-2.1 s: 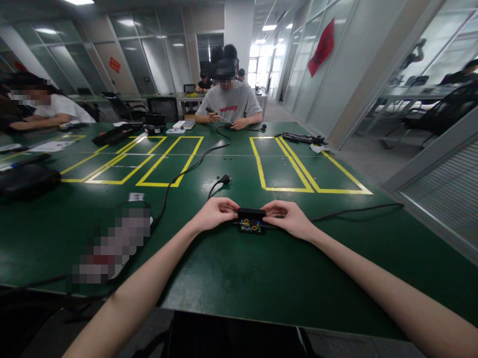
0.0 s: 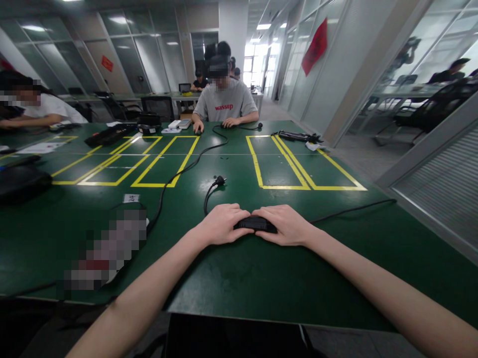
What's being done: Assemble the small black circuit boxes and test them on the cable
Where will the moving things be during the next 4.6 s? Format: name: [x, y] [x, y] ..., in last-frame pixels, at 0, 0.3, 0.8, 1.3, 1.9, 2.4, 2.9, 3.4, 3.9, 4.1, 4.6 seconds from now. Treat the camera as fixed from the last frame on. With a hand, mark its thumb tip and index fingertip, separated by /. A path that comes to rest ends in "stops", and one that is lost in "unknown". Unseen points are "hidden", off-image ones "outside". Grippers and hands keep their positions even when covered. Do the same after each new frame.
circuit board with attached black power cable: [255, 225] [254, 223] [263, 218] [337, 167] [322, 180] [324, 181] [327, 181] [324, 180] [330, 182] [315, 183] [249, 235]
black plastic box lid: [255, 221] [254, 219] [263, 215] [338, 165] [321, 178] hidden hidden hidden hidden hidden hidden
black plastic box base: [255, 229] [254, 226] [262, 222] [333, 169] [319, 182] [321, 186] [321, 186] [321, 186] [319, 184] [303, 185] [253, 254]
left hand: [253, 230]/[246, 224] [252, 229]/[246, 221] [258, 230]/[263, 214] [252, 236]/[254, 222] [252, 234]/[254, 221] [251, 235]/[254, 221] [251, 235]/[254, 221] [251, 235]/[254, 222] [251, 234]/[254, 221] [251, 235]/[254, 222] [257, 252]/[246, 233]
right hand: [254, 231]/[251, 223] [255, 231]/[251, 220] [268, 214]/[271, 214] [330, 166]/[339, 172] [316, 182]/[321, 181] unknown

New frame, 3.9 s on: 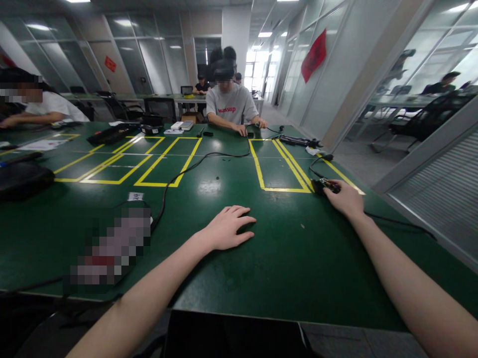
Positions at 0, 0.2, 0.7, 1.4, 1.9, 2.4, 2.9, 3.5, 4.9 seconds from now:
circuit board with attached black power cable: [329, 186] [315, 186] [252, 236] [253, 229] [251, 223] [250, 223] [250, 218] [250, 223] [249, 224]
black plastic box base: [319, 188] [304, 188] [254, 254] [249, 229] stops
left hand: [253, 235]/[256, 223] [253, 235]/[256, 223] [260, 252]/[249, 233] [250, 237]/[251, 220] [244, 227]/[243, 223] [241, 225]/[240, 222] [241, 216]/[237, 219] [238, 222]/[239, 222] [238, 211]/[240, 203]
right hand: [322, 188]/[325, 183] [308, 190]/[311, 185] [264, 244]/[248, 236] [257, 238]/[245, 224] [256, 234]/[252, 220] [254, 229]/[254, 222] [265, 217]/[270, 220] [264, 221]/[263, 223] [259, 211]/[254, 203]

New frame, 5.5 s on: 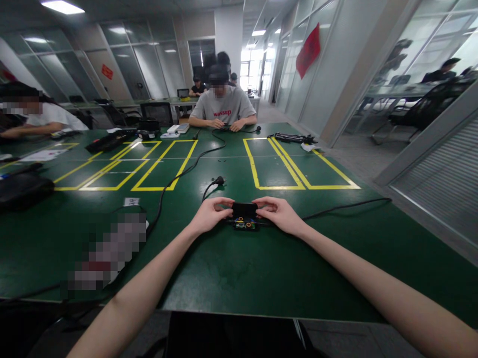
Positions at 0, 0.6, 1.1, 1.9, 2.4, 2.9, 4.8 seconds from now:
circuit board with attached black power cable: [244, 224] [244, 224] [244, 224] [249, 226] [253, 227] [255, 225] hidden
black plastic box lid: [244, 211] [245, 211] [245, 212] [248, 221] [252, 223] [253, 222] hidden
left hand: [234, 212]/[235, 204] [233, 213]/[235, 207] [230, 215]/[235, 209] [241, 232]/[244, 218] [248, 233]/[243, 227] [252, 232]/[248, 223] [251, 231]/[253, 229]
right hand: [255, 212]/[250, 204] [256, 214]/[252, 208] [257, 217]/[254, 211] [254, 232]/[245, 220] [252, 234]/[251, 228] [252, 234]/[250, 222] unknown

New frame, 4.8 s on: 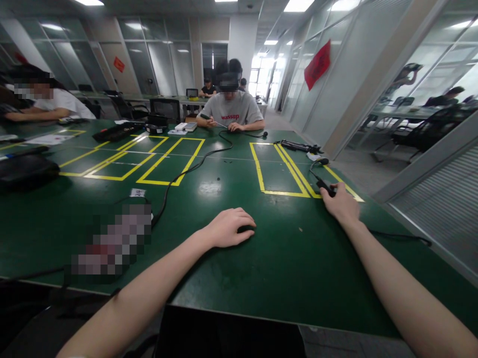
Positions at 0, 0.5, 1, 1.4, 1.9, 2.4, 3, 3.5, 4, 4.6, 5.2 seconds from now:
circuit board with attached black power cable: hidden hidden [324, 195] [325, 192] [335, 189] [314, 194] [256, 229] [255, 224] [256, 225] [256, 228] [254, 215]
black plastic box lid: hidden hidden [333, 192] hidden hidden hidden hidden hidden hidden [251, 212] [254, 209]
black plastic box base: hidden [322, 195] [322, 195] [322, 195] [323, 195] [302, 196] [257, 248] [256, 246] [255, 244] [253, 230] [253, 230]
left hand: [254, 234]/[255, 231] [254, 234]/[255, 233] [254, 235]/[255, 234] [253, 235]/[254, 234] [253, 235]/[254, 234] [253, 234]/[255, 232] [254, 247]/[253, 225] [252, 247]/[254, 221] [259, 246]/[246, 222] [254, 234]/[248, 221] [245, 213]/[244, 213]

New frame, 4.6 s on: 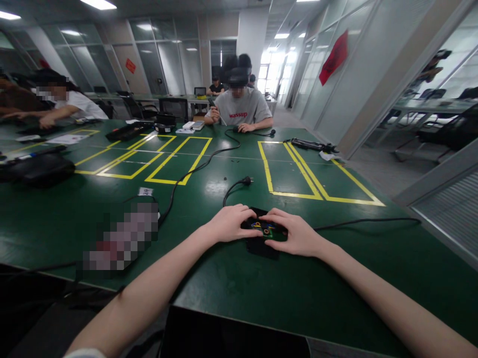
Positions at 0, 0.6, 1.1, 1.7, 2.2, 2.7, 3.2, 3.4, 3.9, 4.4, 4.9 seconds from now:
circuit board with attached black power cable: [264, 230] [261, 216] [261, 228] [261, 224] [260, 225] [260, 225] [260, 225] [260, 225] [260, 225] [265, 225] [264, 226]
black plastic box lid: [258, 213] [261, 210] [261, 210] [261, 210] [261, 210] [261, 211] [262, 213] [262, 214] [262, 214] [266, 221] [265, 222]
black plastic box base: [263, 248] [263, 248] [263, 248] [263, 248] [263, 248] [263, 248] [263, 248] [263, 248] [263, 248] [269, 230] [267, 231]
left hand: [261, 235]/[254, 222] [252, 213]/[251, 214] [248, 226]/[249, 228] [249, 222]/[249, 225] [245, 222]/[246, 228] [257, 234]/[255, 203] [256, 237]/[257, 200] [256, 237]/[259, 201] [257, 233]/[258, 212] [259, 231]/[260, 218] [261, 231]/[260, 221]
right hand: [265, 238]/[257, 222] [273, 214]/[272, 215] [275, 226]/[275, 231] [277, 228]/[275, 229] [277, 226]/[276, 231] [273, 211]/[270, 209] [270, 218]/[271, 209] [269, 218]/[271, 209] [270, 221]/[270, 215] [269, 230]/[263, 223] [265, 232]/[263, 225]

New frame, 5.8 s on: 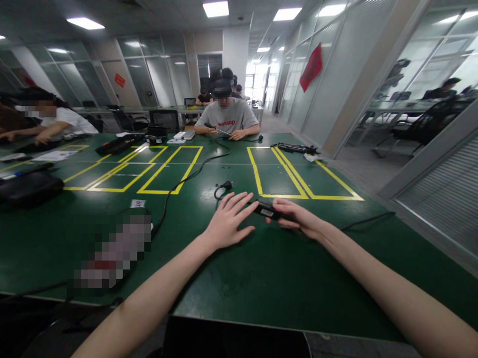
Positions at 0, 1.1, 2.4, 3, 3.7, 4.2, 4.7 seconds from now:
circuit board with attached black power cable: [267, 212] hidden [328, 194] [328, 193] [329, 194] [342, 189] [314, 197]
black plastic box lid: [267, 208] hidden [336, 188] hidden hidden hidden hidden
black plastic box base: [266, 214] hidden [328, 198] [328, 198] [328, 198] [329, 198] [302, 199]
left hand: [253, 227]/[259, 205] [250, 237]/[254, 226] stops

